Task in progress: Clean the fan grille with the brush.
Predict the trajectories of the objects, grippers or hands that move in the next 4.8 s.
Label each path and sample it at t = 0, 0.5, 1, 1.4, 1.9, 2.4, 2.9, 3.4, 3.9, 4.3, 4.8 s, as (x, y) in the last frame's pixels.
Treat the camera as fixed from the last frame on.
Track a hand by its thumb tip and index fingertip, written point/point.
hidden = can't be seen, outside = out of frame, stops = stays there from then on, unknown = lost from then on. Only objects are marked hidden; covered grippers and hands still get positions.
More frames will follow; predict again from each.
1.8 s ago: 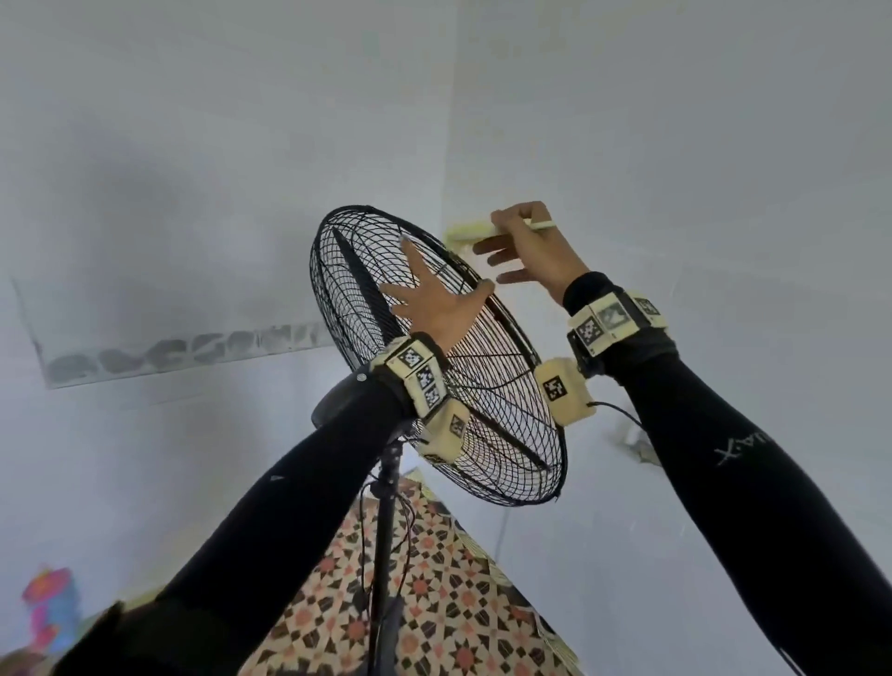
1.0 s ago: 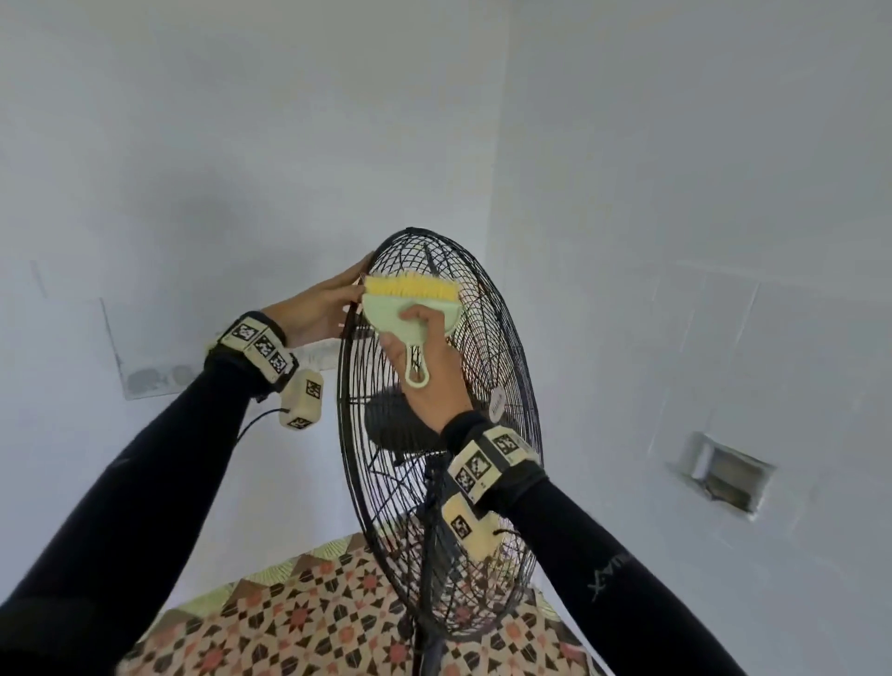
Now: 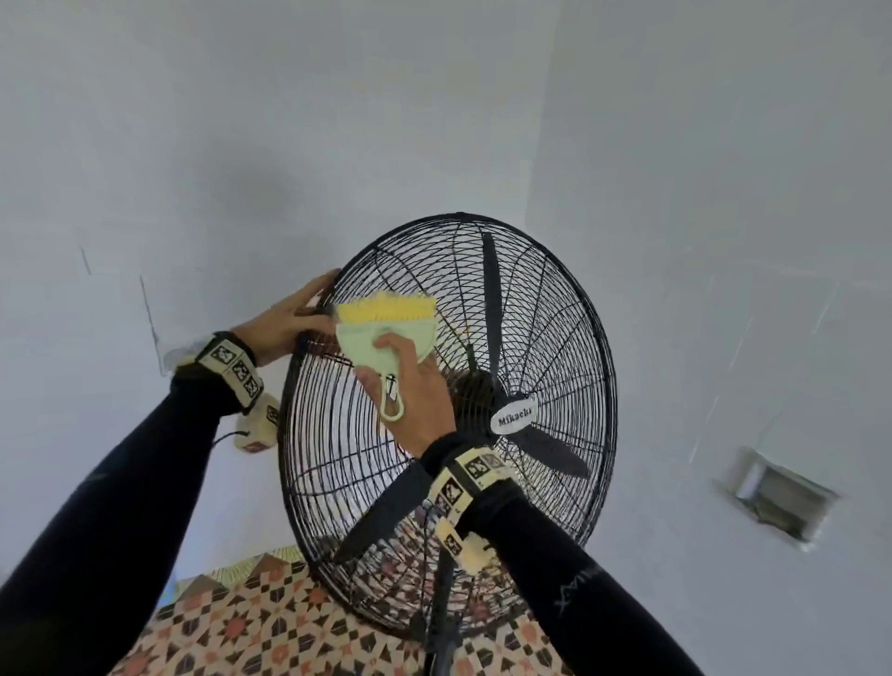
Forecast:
pale green brush with yellow bristles: (386, 326) (387, 314) (435, 322) (487, 289) (468, 194) (403, 204) (446, 211) (452, 194) (466, 201) (476, 189) (451, 209)
black pedestal fan: (453, 418) (463, 422) (463, 421) (458, 421) (443, 416) (453, 413) (458, 414) (439, 410) (428, 411) (439, 417) (446, 421)
left hand: (353, 336)/(347, 284) (357, 332)/(320, 292) (380, 365)/(317, 295) (385, 359)/(325, 277) (415, 313)/(371, 247) (412, 315)/(363, 252) (411, 316)/(362, 251) (411, 316)/(363, 251) (420, 324)/(368, 256) (416, 334)/(367, 242) (417, 337)/(370, 243)
right hand: (360, 368)/(377, 346) (361, 350)/(377, 330) (443, 339)/(463, 301) (487, 299)/(513, 271) (484, 198)/(484, 188) (430, 214)/(417, 191) (472, 228)/(452, 203) (476, 214)/(453, 193) (481, 224)/(464, 212) (485, 203)/(475, 193) (465, 236)/(448, 232)

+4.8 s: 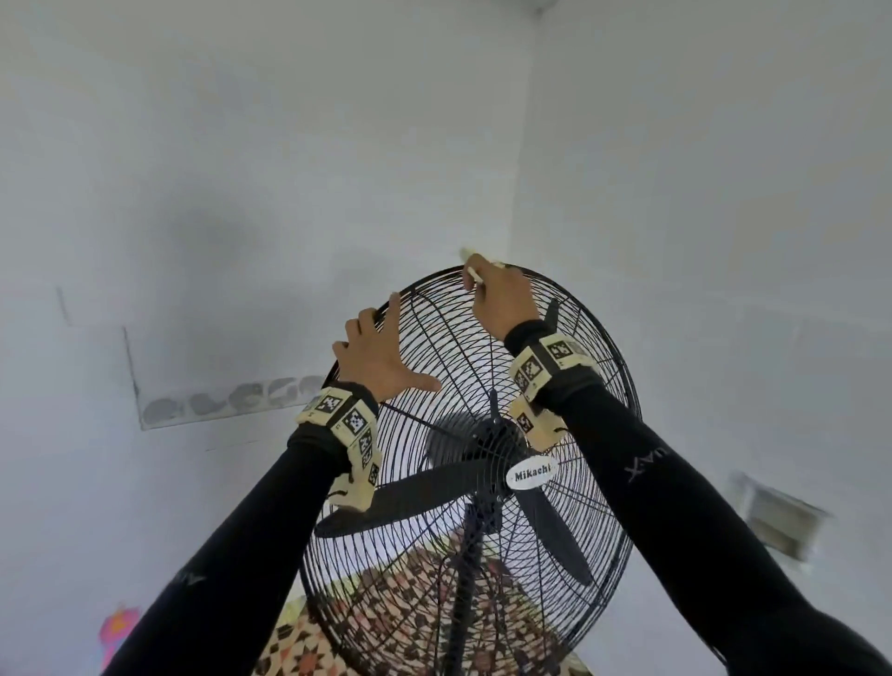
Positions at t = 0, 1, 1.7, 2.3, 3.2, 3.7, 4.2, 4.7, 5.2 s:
pale green brush with yellow bristles: (472, 263) (469, 306) (516, 301) (475, 330) (526, 337) (512, 342) (502, 365) (535, 364) (514, 380)
right hand: (486, 288)/(470, 285) (492, 307)/(496, 310) (518, 319)/(511, 319) (503, 342)/(504, 341) (544, 335)/(547, 319) (523, 354)/(525, 331) (529, 371)/(533, 347) (543, 377)/(554, 356) (524, 391)/(530, 374)

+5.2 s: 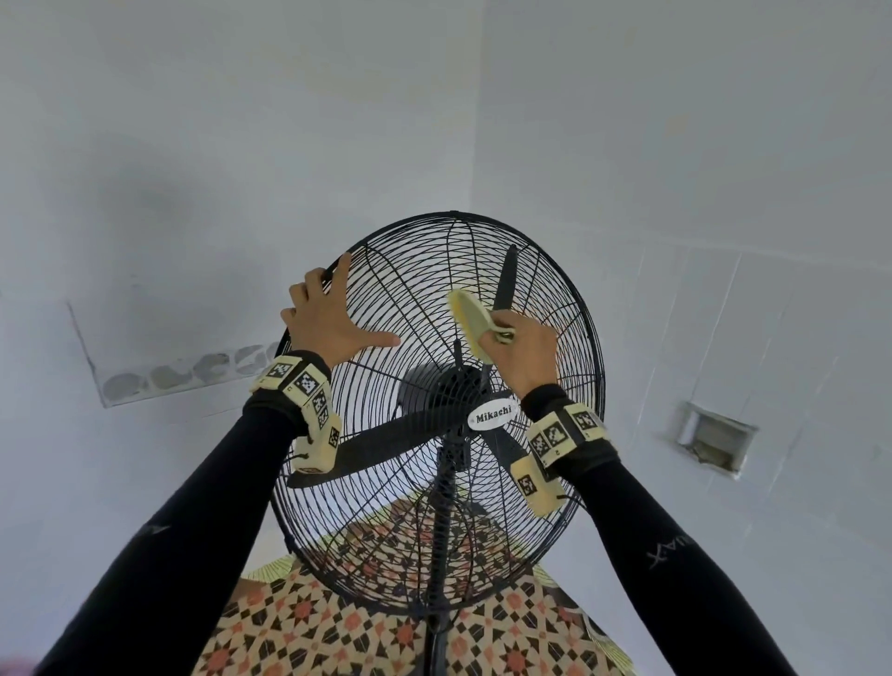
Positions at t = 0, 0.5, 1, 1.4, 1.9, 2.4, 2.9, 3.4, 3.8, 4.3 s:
pale green brush with yellow bristles: (472, 323) (472, 337) (495, 346) (492, 357) (485, 385) (510, 381) (422, 259) (357, 224) (362, 232) (399, 258)
right hand: (482, 333)/(487, 317) (495, 343)/(497, 325) (505, 357)/(510, 343) (500, 372)/(507, 354) (504, 395)/(508, 377) (520, 401)/(526, 385) (440, 266)/(446, 250) (342, 188)/(355, 174) (342, 199)/(355, 187) (372, 216)/(375, 215)

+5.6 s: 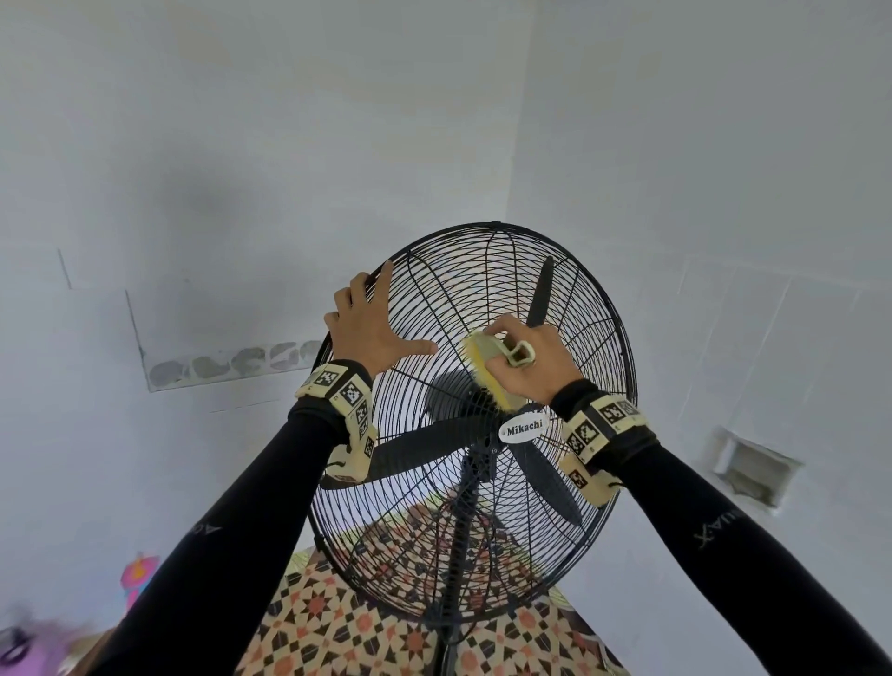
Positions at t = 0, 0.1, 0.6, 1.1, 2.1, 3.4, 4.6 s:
pale green brush with yellow bristles: (491, 365) (482, 328) (494, 352) (505, 386) (541, 444) (341, 348) (360, 292)
black pedestal fan: (472, 420) (475, 418) (475, 417) (475, 416) (488, 413) (452, 428) (452, 427)
left hand: (439, 345)/(383, 265) (441, 345)/(385, 264) (441, 345)/(385, 265) (439, 346)/(383, 266) (446, 347)/(385, 268) (385, 390)/(359, 357) (386, 392)/(350, 350)
right hand: (490, 353)/(487, 334) (491, 334)/(491, 303) (505, 377)/(507, 343) (521, 406)/(517, 375) (545, 434)/(535, 419) (391, 367)/(334, 362) (404, 287)/(375, 287)

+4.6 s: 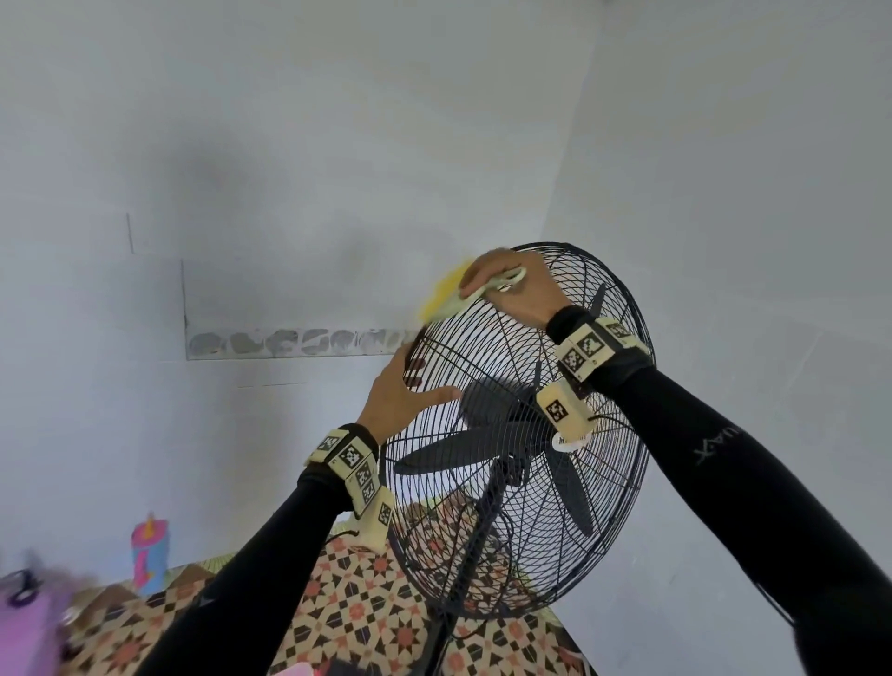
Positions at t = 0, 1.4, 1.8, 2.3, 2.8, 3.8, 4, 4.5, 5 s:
pale green brush with yellow bristles: (453, 294) (485, 269) (510, 263) (475, 305) (481, 354) (528, 338) (512, 373) (527, 392) (559, 367)
black pedestal fan: (516, 428) (505, 427) (508, 426) (524, 429) (537, 432) stops
left hand: (463, 388)/(422, 345) (460, 387)/(423, 341) (461, 387)/(425, 339) (466, 385)/(423, 346) (466, 386)/(425, 349) (471, 401)/(404, 324) (473, 400)/(407, 324) (477, 400)/(408, 325) (484, 402)/(414, 329)
right hand: (493, 294)/(469, 291) (498, 293)/(473, 264) (519, 276)/(519, 259) (501, 324)/(489, 304) (509, 363)/(494, 339) (541, 364)/(543, 369) (527, 410)/(532, 414) (551, 420)/(554, 419) (578, 382)/(576, 364)

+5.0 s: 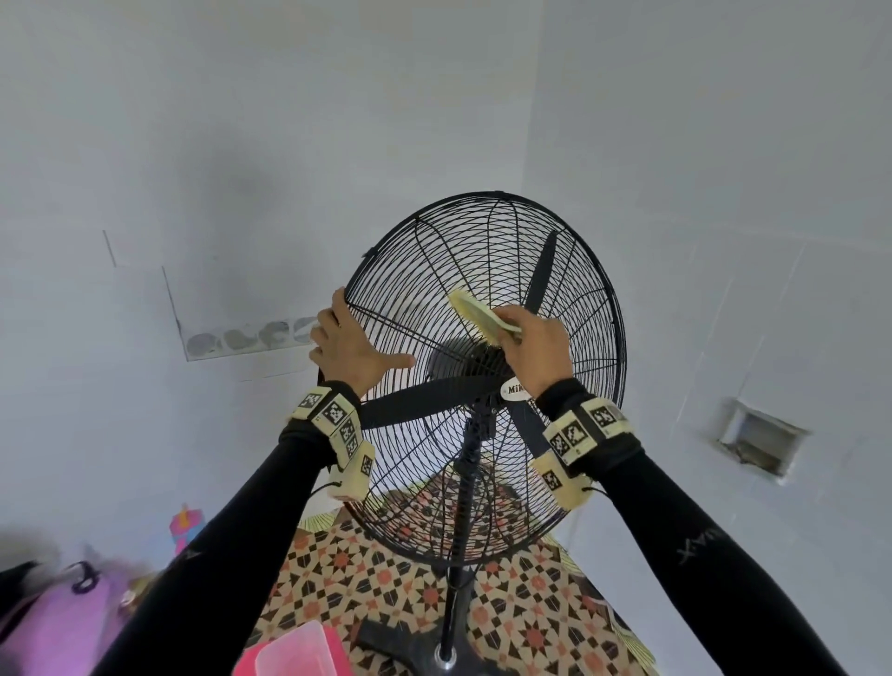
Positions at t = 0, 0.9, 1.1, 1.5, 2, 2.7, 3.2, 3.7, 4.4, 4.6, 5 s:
pale green brush with yellow bristles: (478, 315) (490, 318) (474, 338) (469, 350) (500, 332) (505, 353) (507, 360) (511, 379) (527, 379) (513, 388) (515, 369)
right hand: (498, 327)/(496, 310) (506, 339)/(511, 319) (490, 364)/(489, 342) (484, 367)/(485, 346) (504, 349)/(513, 334) (514, 362)/(523, 352) (521, 388)/(525, 374) (525, 388)/(534, 382) (537, 396)/(544, 387) (529, 407)/(534, 396) (522, 383)/(528, 376)

